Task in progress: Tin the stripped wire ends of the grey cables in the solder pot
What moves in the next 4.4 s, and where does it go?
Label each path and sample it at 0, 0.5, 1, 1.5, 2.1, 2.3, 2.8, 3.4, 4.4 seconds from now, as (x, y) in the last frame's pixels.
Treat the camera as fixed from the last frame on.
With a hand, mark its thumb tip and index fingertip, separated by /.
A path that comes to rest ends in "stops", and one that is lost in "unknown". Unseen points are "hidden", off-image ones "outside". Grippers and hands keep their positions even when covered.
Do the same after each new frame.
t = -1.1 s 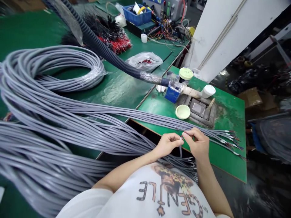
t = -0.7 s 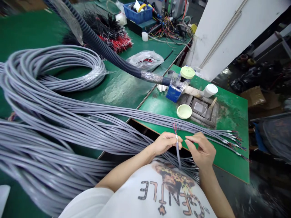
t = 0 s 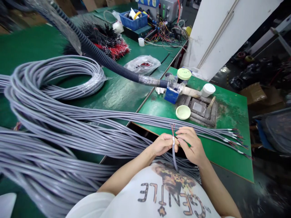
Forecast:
grey cable with stripped wire ends: (174, 156) (179, 155) (209, 151) (208, 147) (210, 132) (207, 127) (203, 127) (210, 121) (200, 111)
left hand: (173, 141)/(176, 145) (179, 137)/(183, 139) (183, 128)/(186, 126) (188, 126)/(192, 121) (177, 137)/(182, 129) (176, 137)/(180, 131) (176, 137)/(180, 132) (175, 133)/(180, 126) (176, 124)/(179, 118)
right hand: (181, 139)/(176, 139) (189, 137)/(183, 131) (197, 136)/(197, 129) (198, 132)/(195, 127) (203, 109)/(200, 108) (199, 106)/(196, 106) (195, 107)/(193, 106) (212, 100)/(210, 100) (212, 100)/(210, 101)

